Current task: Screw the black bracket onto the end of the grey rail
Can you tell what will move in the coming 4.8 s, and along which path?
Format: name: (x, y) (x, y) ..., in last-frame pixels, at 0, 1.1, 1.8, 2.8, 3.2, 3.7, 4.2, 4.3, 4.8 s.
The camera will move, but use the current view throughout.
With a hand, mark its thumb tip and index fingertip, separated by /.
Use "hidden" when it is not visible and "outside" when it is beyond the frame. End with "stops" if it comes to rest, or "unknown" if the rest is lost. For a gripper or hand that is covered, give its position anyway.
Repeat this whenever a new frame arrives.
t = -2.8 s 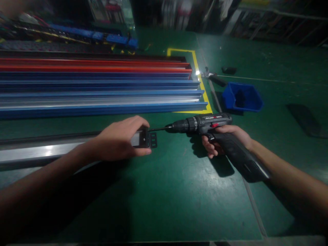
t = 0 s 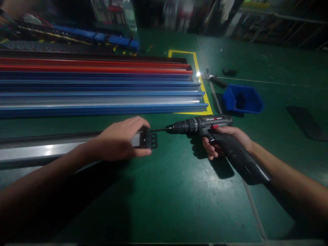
left hand: (150, 151)/(147, 132) (152, 150)/(149, 130) (145, 132)/(147, 130) (146, 134)/(147, 130) stops
right hand: (217, 128)/(207, 142) (220, 140)/(208, 145) (219, 141)/(210, 147) (219, 140)/(209, 146) (219, 141)/(210, 148) (219, 141)/(212, 148) (219, 141)/(209, 147) (220, 140)/(208, 146) (219, 137)/(207, 144)

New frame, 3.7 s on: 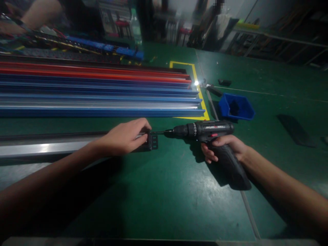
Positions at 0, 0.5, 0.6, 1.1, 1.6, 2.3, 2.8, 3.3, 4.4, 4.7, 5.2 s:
right hand: (215, 143)/(208, 149) (215, 143)/(205, 148) (215, 142)/(205, 148) (215, 140)/(203, 146) stops

